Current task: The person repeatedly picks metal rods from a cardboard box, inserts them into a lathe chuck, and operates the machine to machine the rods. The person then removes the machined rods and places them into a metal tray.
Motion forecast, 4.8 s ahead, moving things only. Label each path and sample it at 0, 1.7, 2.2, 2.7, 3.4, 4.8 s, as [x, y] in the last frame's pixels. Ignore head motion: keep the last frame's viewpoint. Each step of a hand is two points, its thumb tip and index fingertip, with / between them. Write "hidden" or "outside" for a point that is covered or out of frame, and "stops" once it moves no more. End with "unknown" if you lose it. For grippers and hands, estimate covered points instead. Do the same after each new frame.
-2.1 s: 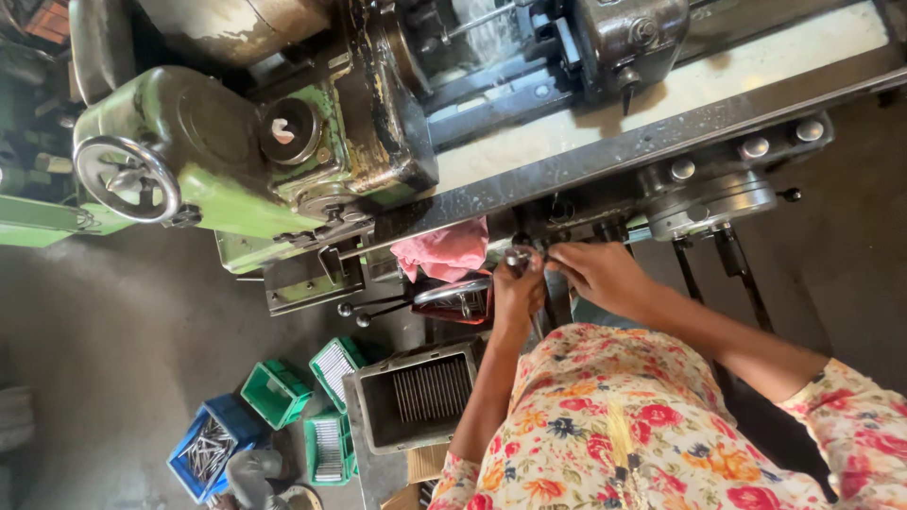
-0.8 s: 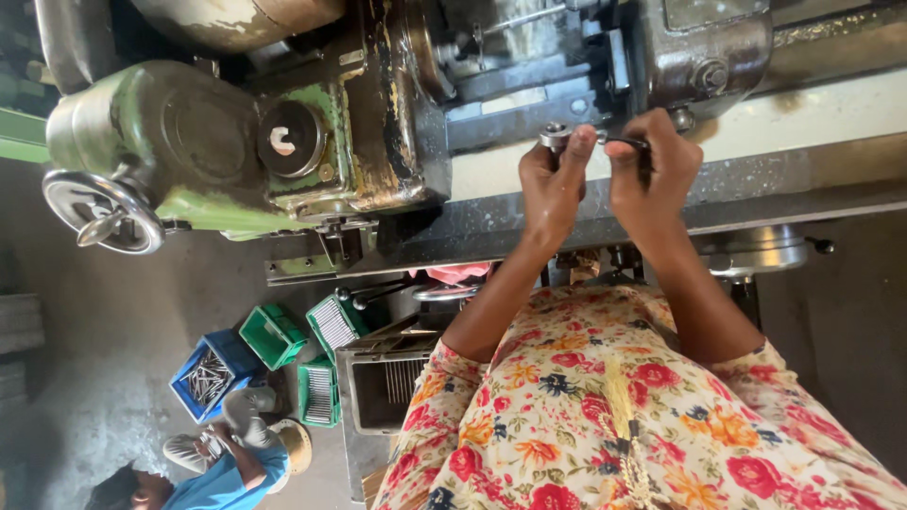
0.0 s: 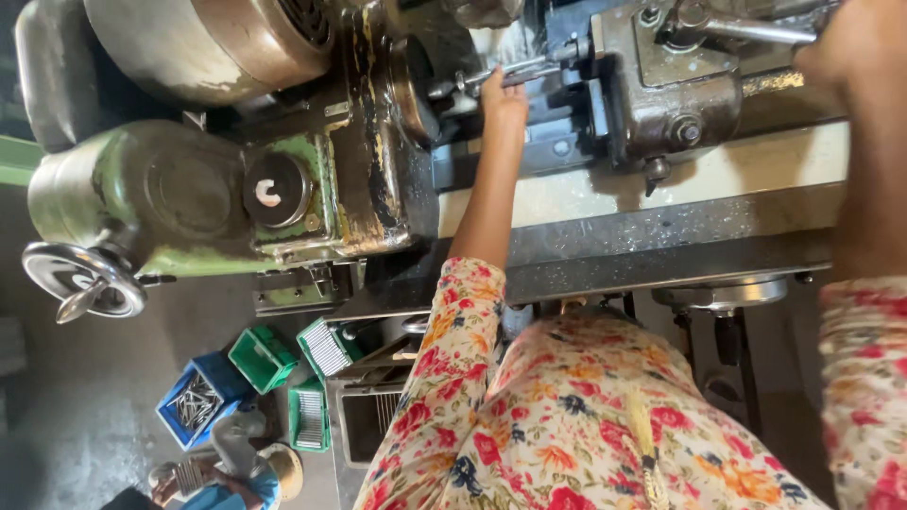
steel rod: [519, 65] hidden [497, 124] [372, 323] [444, 389] [481, 438]
steel clamping collar: [462, 81] hidden [447, 126] [368, 324] [438, 398] hidden

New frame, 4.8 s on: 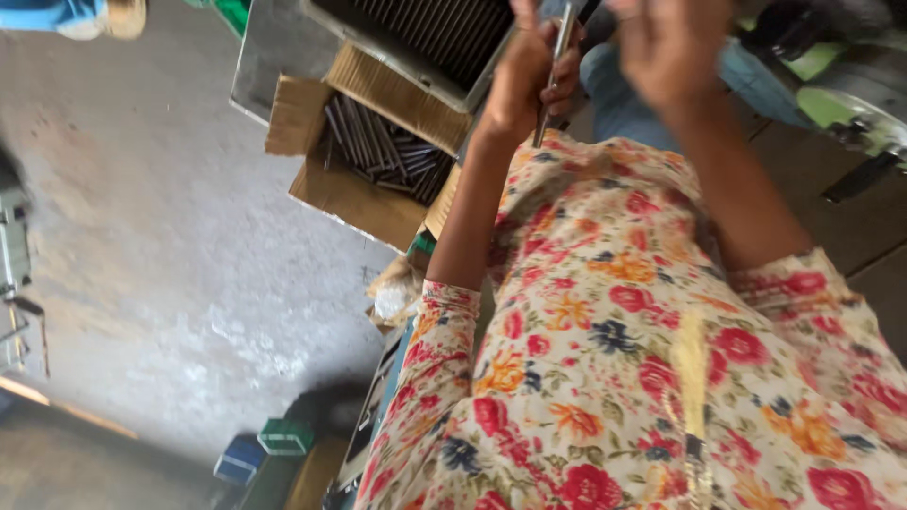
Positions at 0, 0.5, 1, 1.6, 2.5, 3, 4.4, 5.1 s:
steel rod: hidden hidden hidden hidden [618, 25] [604, 1] [622, 90] [633, 101]
steel clamping collar: hidden [764, 176] [756, 130] [711, 120] [637, 20] outside [697, 19] [696, 27]
small hex key: hidden [797, 193] [799, 138] [746, 122] [663, 34] [657, 3] [733, 50] [728, 48]
right hand: [635, 14]/[643, 8] [791, 187]/[800, 190] [786, 149]/[797, 148] [734, 124]/[746, 127] [655, 45]/[670, 28] [672, 0]/[651, 5] [728, 72]/[748, 45] [729, 73]/[743, 44]

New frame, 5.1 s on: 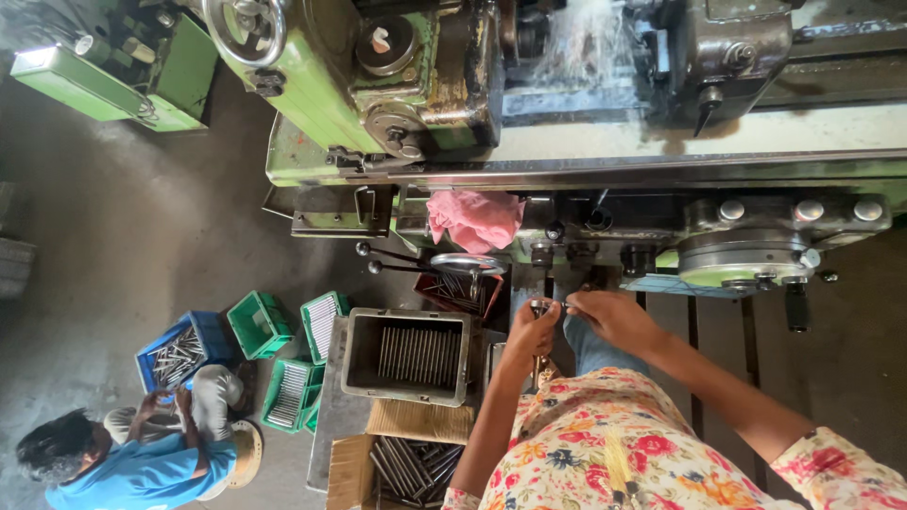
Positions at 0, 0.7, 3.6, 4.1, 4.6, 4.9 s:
steel rod: [536, 357] [550, 334] hidden [604, 38] [600, 38] [592, 47]
steel clamping collar: [539, 307] [535, 277] hidden [562, 42] [555, 46] [546, 57]
left hand: [556, 305]/[553, 310] [542, 274]/[544, 285] unknown
right hand: [578, 315]/[571, 301] [553, 275]/[561, 271] unknown

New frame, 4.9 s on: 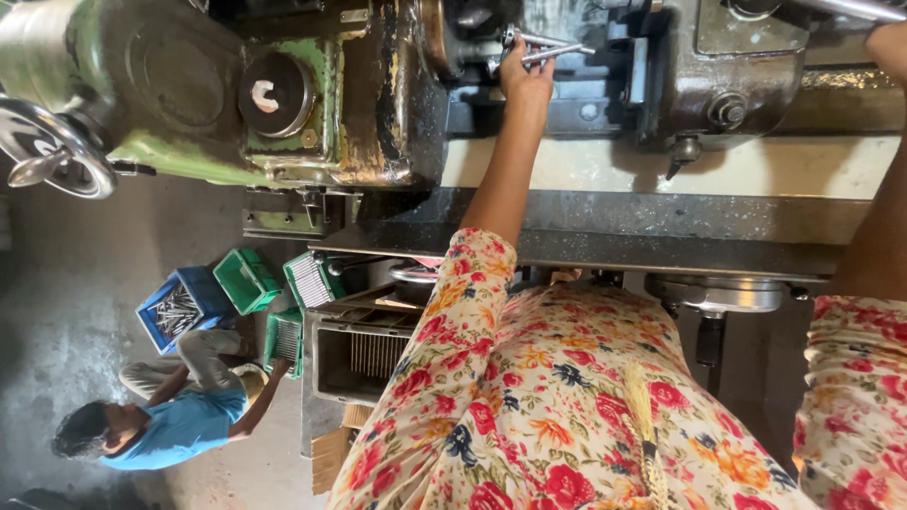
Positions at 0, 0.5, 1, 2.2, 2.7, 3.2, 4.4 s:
steel rod: [548, 41] [544, 48] [534, 29] hidden hidden [496, 81] [441, 344]
steel clamping collar: [510, 35] [508, 42] [498, 24] hidden hidden hidden [441, 344]
left hand: [513, 12]/[516, 10] [513, 19]/[514, 14] outside unknown
right hand: [866, 23]/[876, 17] [861, 31]/[870, 25] [864, 28]/[877, 20] [840, 78]/[854, 70] [856, 130]/[867, 130] [691, 241]/[689, 237] [478, 317]/[471, 329]

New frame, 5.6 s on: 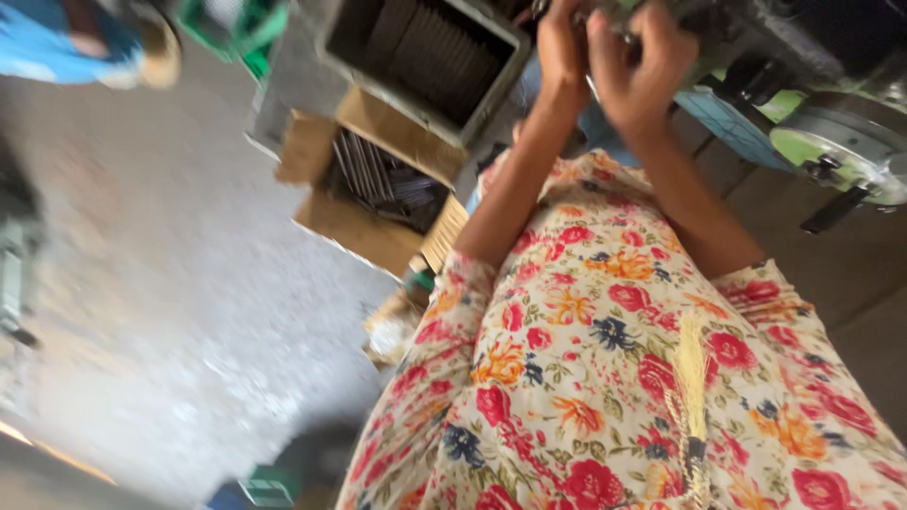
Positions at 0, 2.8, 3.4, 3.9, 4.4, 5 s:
steel rod: hidden hidden [696, 50] [685, 50] [672, 50] [570, 125]
steel clamping collar: [578, 20] [724, 169] [736, 46] [734, 46] [678, 45] [615, 45]
small hex key: hidden [755, 173] [772, 55] hidden hidden hidden
left hand: outside/[594, 1] [429, 164]/[408, 153] [712, 49]/[712, 5] [728, 111]/[730, 44] [678, 60]/[675, 35] [606, 42]/[609, 50]
right hand: [600, 25]/[626, 43] [745, 173]/[753, 172] [750, 62]/[743, 57] [739, 76]/[724, 87] [728, 72]/[704, 90] [656, 75]/[659, 58]

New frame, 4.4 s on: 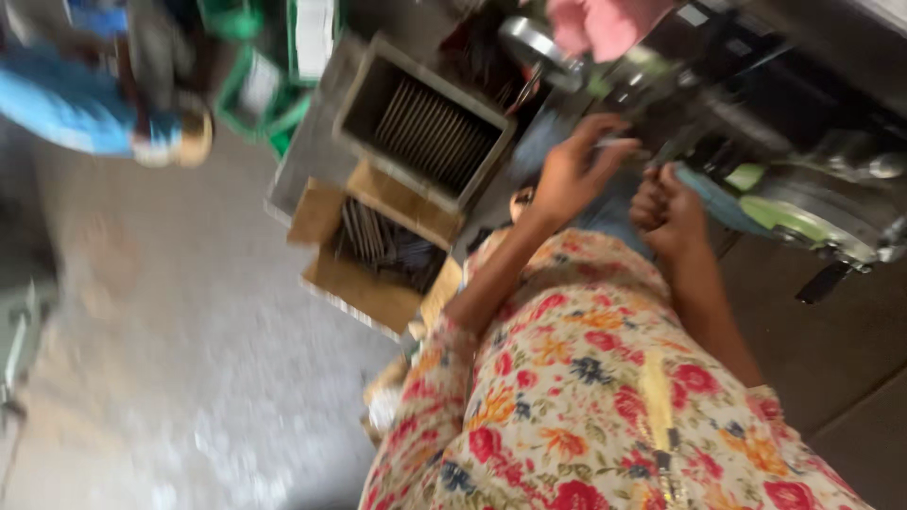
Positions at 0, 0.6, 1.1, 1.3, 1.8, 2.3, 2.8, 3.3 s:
steel rod: [612, 143] [542, 200] [555, 189] [561, 184] [575, 172] [759, 10] outside outside
steel clamping collar: [622, 139] [572, 138] [595, 129] [604, 125] [630, 114] outside outside outside
small hex key: hidden hidden hidden hidden hidden outside outside [860, 3]
left hand: [618, 150]/[614, 132] [565, 136]/[569, 142] [621, 84]/[615, 93] [637, 59]/[629, 69] [642, 121]/[631, 129] outside outside outside
right hand: [670, 158]/[652, 172] [605, 162]/[607, 148] [598, 141]/[598, 123] [601, 134]/[591, 118] [655, 148]/[660, 124] outside outside outside

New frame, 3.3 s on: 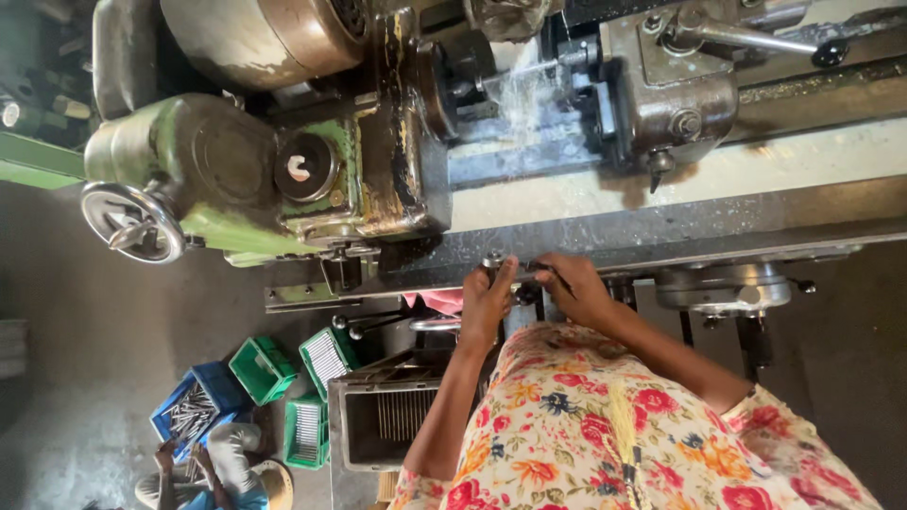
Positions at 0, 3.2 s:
steel rod: [495, 283] [522, 93]
left hand: [512, 261]/[508, 284] [481, 71]/[485, 69]

